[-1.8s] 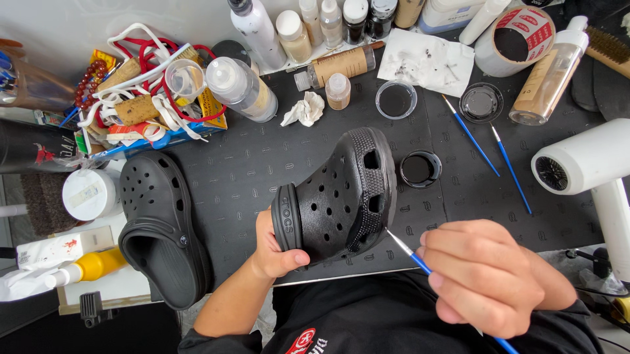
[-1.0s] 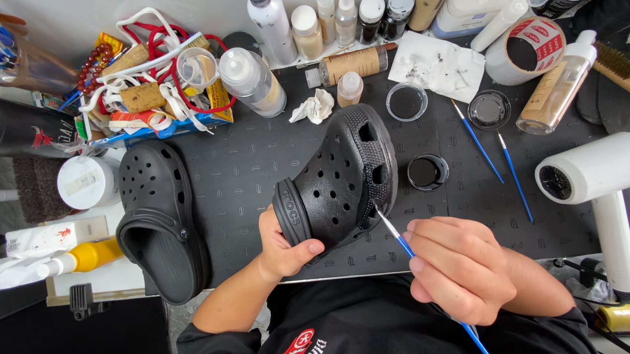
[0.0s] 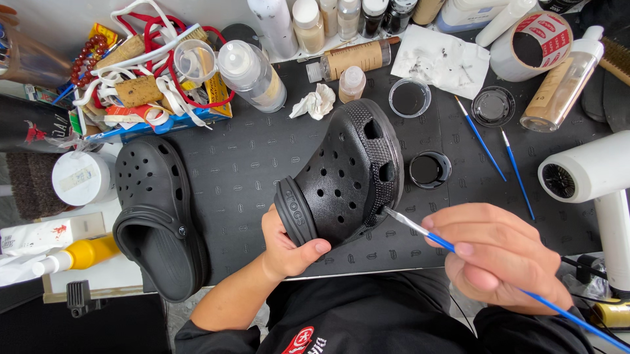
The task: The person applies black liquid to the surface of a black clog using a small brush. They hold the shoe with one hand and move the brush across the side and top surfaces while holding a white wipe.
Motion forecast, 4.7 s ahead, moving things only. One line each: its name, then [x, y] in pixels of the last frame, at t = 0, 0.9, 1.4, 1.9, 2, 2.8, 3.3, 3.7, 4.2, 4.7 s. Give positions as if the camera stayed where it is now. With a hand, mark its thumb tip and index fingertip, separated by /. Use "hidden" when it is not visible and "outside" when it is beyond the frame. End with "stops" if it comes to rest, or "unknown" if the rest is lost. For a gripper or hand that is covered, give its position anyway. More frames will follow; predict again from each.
blue-handled flat paintbrush: [482, 268] [472, 265] [442, 273] [428, 282] [449, 285] [420, 286] [438, 286] [445, 282] [450, 281] [434, 274]
left hand: [326, 244]/[321, 224] [327, 250]/[322, 233] [330, 250]/[326, 232] [329, 251]/[321, 235] [329, 251]/[322, 234] [330, 249]/[322, 233] [326, 248]/[322, 229] [328, 247]/[320, 231] [322, 244]/[322, 216] [315, 237]/[320, 212]
right hand: [476, 277]/[470, 240] [462, 268]/[468, 244] [431, 295]/[442, 256] [423, 309]/[434, 270] [438, 313]/[445, 269] [406, 311]/[418, 272] [426, 313]/[439, 270] [430, 309]/[443, 264] [439, 297]/[445, 257] [414, 280]/[424, 248]

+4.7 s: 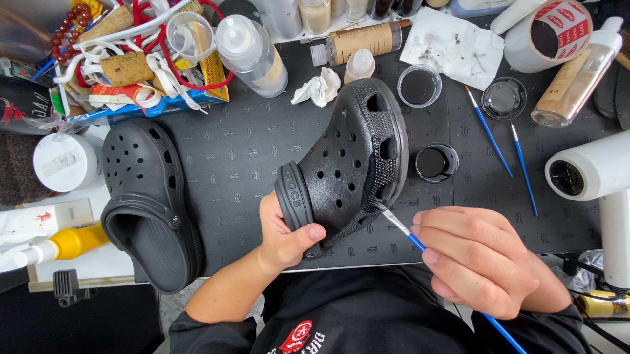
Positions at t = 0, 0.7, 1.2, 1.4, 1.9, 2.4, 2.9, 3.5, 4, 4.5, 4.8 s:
blue-handled flat paintbrush: [451, 277] [439, 276] [425, 271] [444, 273] [477, 262] [474, 264] [467, 261] [453, 257] [457, 246] [460, 264] [478, 268]
left hand: [318, 231]/[322, 204] [324, 222]/[323, 210] [328, 226]/[326, 205] [326, 226]/[325, 201] [345, 244]/[335, 217] [353, 251]/[340, 220] [356, 253]/[341, 215] [361, 257]/[343, 214] stops
right hand: [429, 283]/[440, 250] [414, 282]/[429, 248] [397, 277]/[412, 243] [414, 273]/[430, 245] [459, 257]/[471, 229] [454, 252]/[471, 237] [442, 266]/[460, 231] [426, 253]/[445, 225] [413, 221]/[435, 199] [411, 223]/[428, 207] [426, 240]/[448, 215]

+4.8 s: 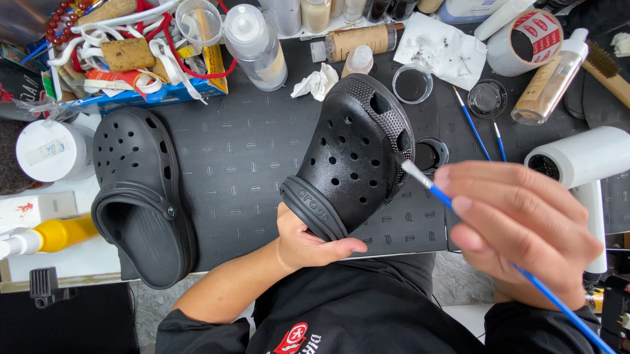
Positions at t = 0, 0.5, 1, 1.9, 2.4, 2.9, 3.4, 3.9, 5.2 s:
black Crocs clog: [350, 158] [351, 157] [348, 151] [345, 153] [342, 195] [343, 193] [349, 195] stops
blue-handled flat paintbrush: [487, 242] [469, 263] [463, 276] [497, 266] [495, 147] [499, 151] [477, 158] [474, 165] [475, 168]
left hand: [362, 247]/[345, 209] [365, 246]/[346, 204] [360, 242]/[342, 206] [341, 237]/[330, 195] [328, 194]/[338, 195] [326, 206]/[338, 199] [332, 211]/[332, 217] [333, 216]/[326, 226] [334, 218]/[324, 229]
right hand: [436, 220]/[459, 194] [422, 220]/[438, 211] [416, 242]/[430, 227] [460, 243]/[459, 218] [462, 151]/[451, 151] [492, 145]/[475, 151] [445, 158]/[440, 154] [426, 167]/[436, 155] [422, 174]/[434, 155]

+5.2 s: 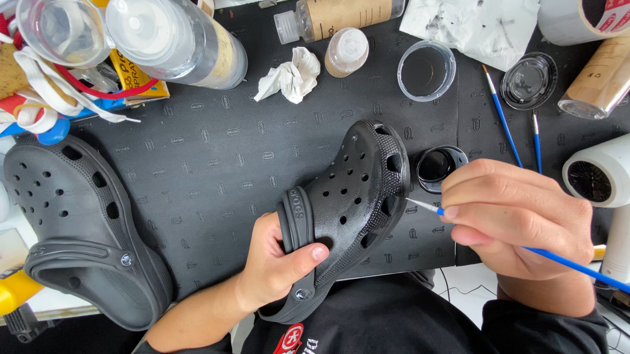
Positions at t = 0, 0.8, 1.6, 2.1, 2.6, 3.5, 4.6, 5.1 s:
blue-handled flat paintbrush: [517, 244] [522, 263] [516, 260] [514, 255] [522, 238] [473, 283] [465, 276] [461, 282]
left hand: [320, 247]/[311, 254] [318, 247]/[305, 254] [305, 247]/[302, 246] [306, 249]/[305, 245] [307, 249]/[309, 241] [305, 245]/[301, 243] [310, 244]/[309, 244] [313, 243]/[308, 247]
right hand: [435, 233]/[456, 205] [431, 239]/[451, 218] [440, 245]/[457, 221] [442, 248]/[465, 222] [446, 223]/[465, 200] [421, 257]/[447, 238] [414, 263]/[440, 243] [407, 268]/[438, 252]

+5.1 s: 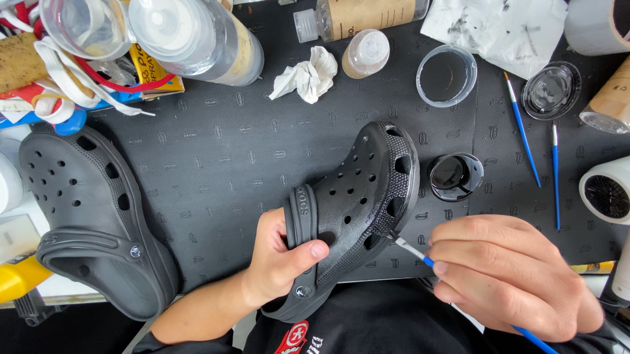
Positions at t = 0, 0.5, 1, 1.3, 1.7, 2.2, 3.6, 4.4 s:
blue-handled flat paintbrush: [474, 296] [481, 296] [492, 295] [489, 294] [507, 288] [498, 275] [525, 253] [557, 229]
right hand: [417, 277]/[452, 264] [423, 280]/[453, 263] [426, 278]/[445, 248] [425, 275]/[448, 250] [428, 268]/[444, 241] [419, 258]/[437, 232] [457, 234]/[471, 220] [515, 225]/[507, 210]

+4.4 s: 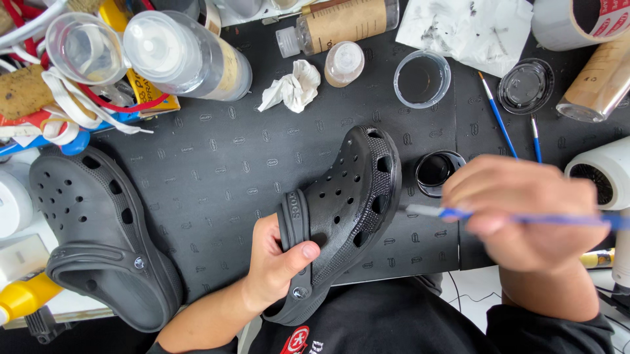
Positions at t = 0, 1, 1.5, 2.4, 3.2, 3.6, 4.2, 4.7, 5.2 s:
blue-handled flat paintbrush: [517, 217] [510, 208] [494, 250] [477, 267] [495, 215] [485, 239] [488, 252] [505, 205] [524, 159]
left hand: [312, 245]/[306, 249] [321, 256]/[310, 258] [326, 261]/[315, 260] [331, 261]/[323, 253] [315, 246]/[313, 249] [312, 246]/[302, 256] [311, 247]/[306, 250] [307, 247]/[297, 249] [305, 244]/[302, 243]
right hand: [479, 216]/[475, 203] [459, 200]/[459, 181] [439, 236]/[450, 205] [402, 240]/[424, 216] [473, 213]/[458, 207] [441, 240]/[442, 227] [431, 248]/[437, 231] [453, 191]/[461, 187] [466, 156]/[463, 151]

